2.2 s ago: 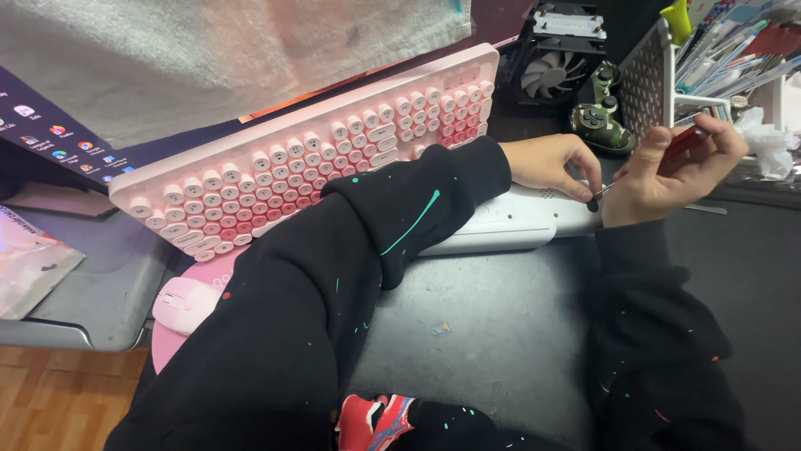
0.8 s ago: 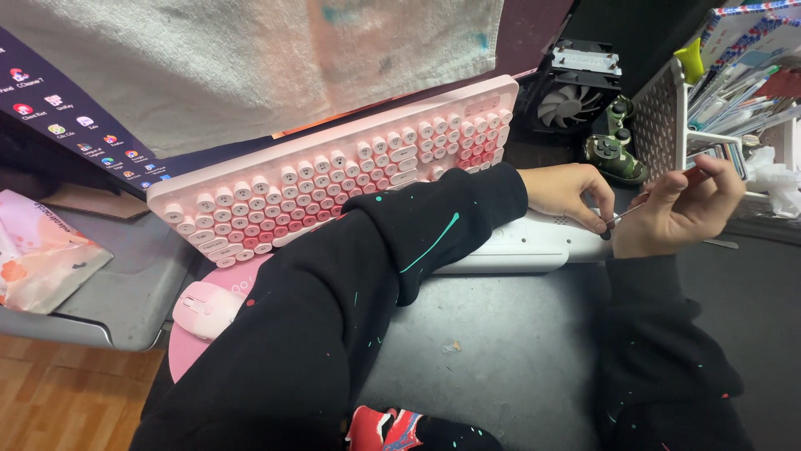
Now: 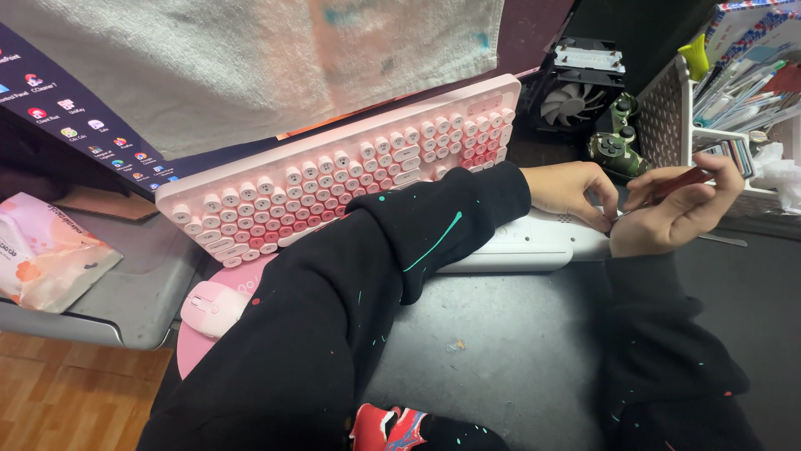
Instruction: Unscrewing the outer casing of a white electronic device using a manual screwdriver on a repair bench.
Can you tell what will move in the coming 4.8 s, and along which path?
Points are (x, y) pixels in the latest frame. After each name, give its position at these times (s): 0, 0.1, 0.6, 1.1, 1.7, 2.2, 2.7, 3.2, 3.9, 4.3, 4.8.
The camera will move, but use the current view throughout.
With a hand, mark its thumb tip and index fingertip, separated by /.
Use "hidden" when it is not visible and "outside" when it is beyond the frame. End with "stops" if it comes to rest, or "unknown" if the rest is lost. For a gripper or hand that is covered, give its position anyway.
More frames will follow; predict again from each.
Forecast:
red-handled screwdriver: (670, 187) (667, 185) (676, 175) (678, 182) (671, 178) (679, 182) (687, 169) (685, 171) (703, 182) (686, 183) (686, 177)
right hand: (711, 187)/(694, 157) (712, 188)/(693, 156) (670, 168)/(691, 142) (714, 177)/(704, 152) (702, 156)/(708, 144) (720, 170)/(707, 151) (682, 157)/(707, 141) (700, 170)/(718, 139) (706, 176)/(713, 161) (719, 184)/(729, 145) (682, 172)/(711, 153)

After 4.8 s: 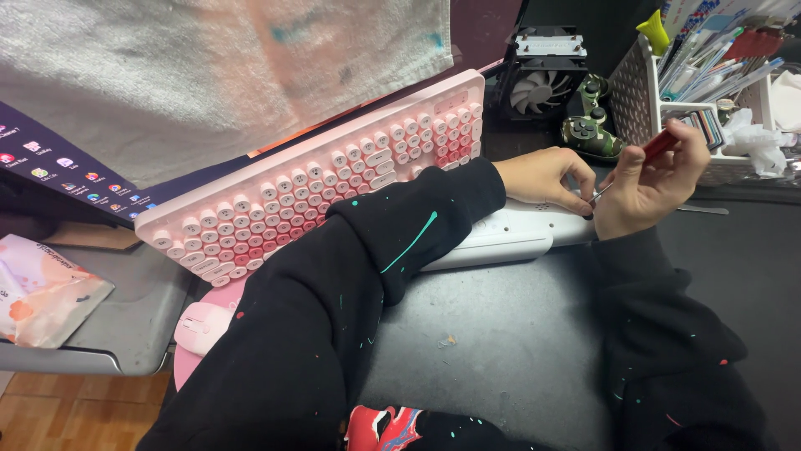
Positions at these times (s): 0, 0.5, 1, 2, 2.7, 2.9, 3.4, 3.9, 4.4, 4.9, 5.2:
right hand: (642, 147)/(669, 126) (665, 152)/(671, 117) (650, 153)/(668, 126) (672, 154)/(671, 122) (645, 149)/(668, 116) (654, 152)/(680, 111) (661, 154)/(664, 125) (633, 147)/(677, 112) (664, 153)/(683, 116) (623, 139)/(668, 118) (626, 140)/(691, 109)

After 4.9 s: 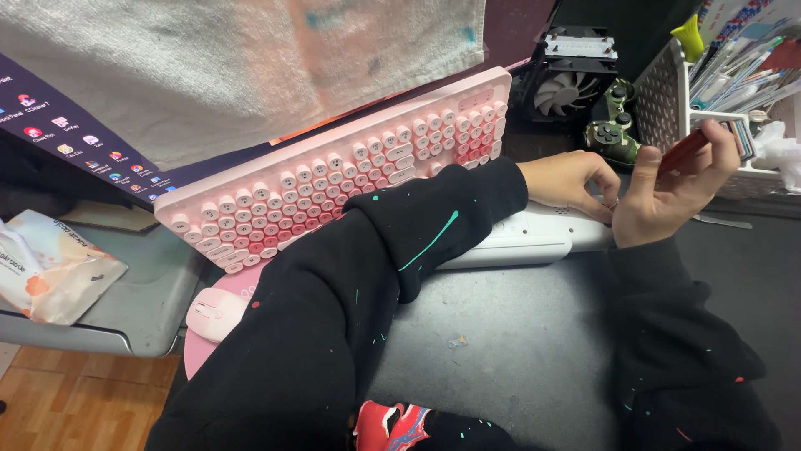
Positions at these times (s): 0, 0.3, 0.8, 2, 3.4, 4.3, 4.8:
left hand: (616, 224)/(603, 216) (615, 223)/(603, 216) (614, 225)/(603, 217) (611, 225)/(603, 217) (600, 208)/(610, 217) stops
right hand: (656, 146)/(707, 126) (657, 147)/(730, 118) (674, 158)/(717, 123) (685, 160)/(714, 123) (674, 153)/(716, 131) (701, 158)/(728, 124) (667, 152)/(716, 127)

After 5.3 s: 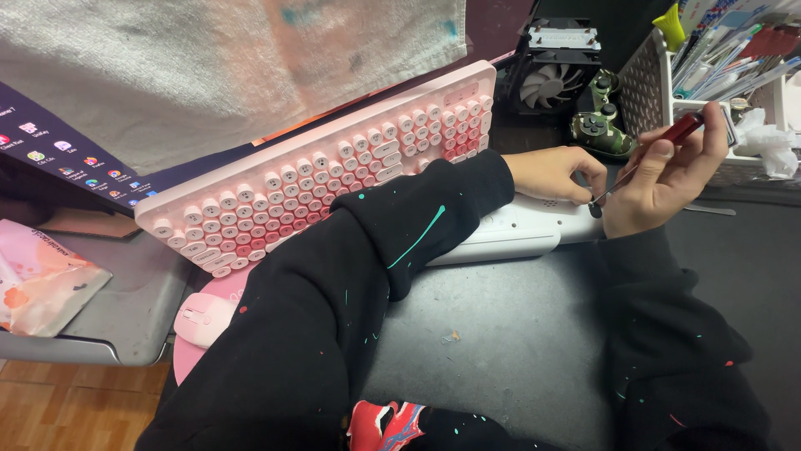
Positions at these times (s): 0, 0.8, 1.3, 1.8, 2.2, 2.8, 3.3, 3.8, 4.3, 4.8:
red-handled screwdriver: (663, 140) (659, 143) (661, 146) (691, 147) (677, 136) (674, 129) (670, 132) (671, 140) (669, 143) (654, 144)
left hand: (588, 199)/(597, 206) (586, 199)/(596, 206) (587, 200)/(597, 207) (586, 198)/(600, 207) (589, 199)/(606, 202) (589, 199)/(605, 202) (589, 200)/(604, 202) (604, 216)/(603, 198) (599, 212)/(590, 201) (587, 209)/(587, 204)
right hand: (671, 138)/(710, 108) (648, 139)/(698, 109) (678, 140)/(721, 104) (717, 139)/(756, 109) (688, 127)/(731, 102) (673, 123)/(705, 97) (664, 127)/(699, 103) (664, 131)/(696, 116) (663, 134)/(691, 121) (669, 133)/(702, 112)

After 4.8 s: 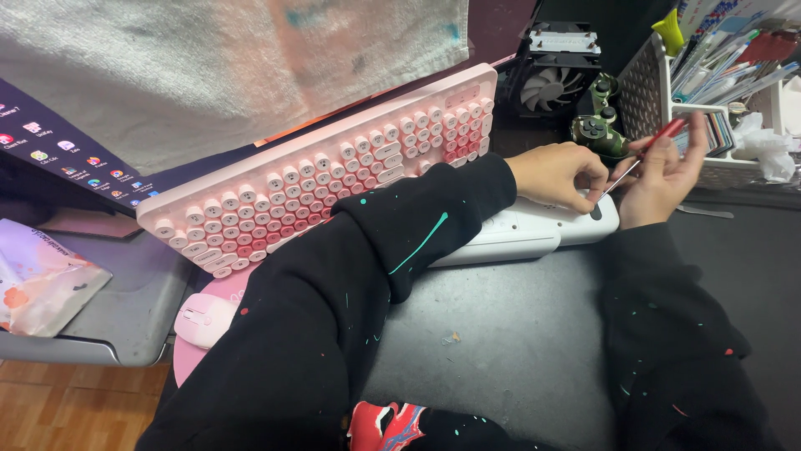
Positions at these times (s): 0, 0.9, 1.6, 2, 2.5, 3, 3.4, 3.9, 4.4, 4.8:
red-handled screwdriver: (652, 145) (694, 151) (689, 151) stops
left hand: (586, 209)/(585, 204) (591, 190)/(582, 189) (536, 157)/(542, 151) (523, 145)/(535, 150) (513, 144)/(528, 151) (517, 157)/(524, 157) (516, 149)/(523, 156) (518, 150)/(521, 158) (516, 150)/(518, 154) (517, 151)/(517, 151)
right hand: (666, 134)/(698, 114) (712, 146)/(753, 133) (703, 145)/(745, 134) (701, 145)/(742, 132) stops

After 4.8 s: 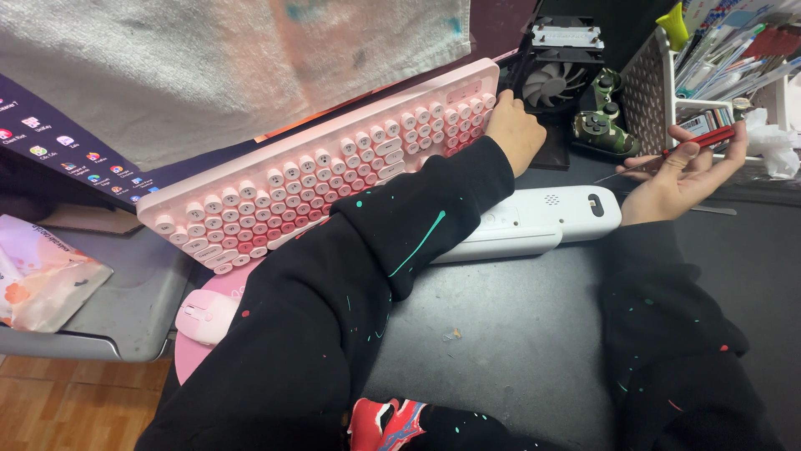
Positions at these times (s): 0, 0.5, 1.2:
right hand: (703, 140)/(742, 126) (703, 140)/(741, 125) (715, 135)/(761, 119)

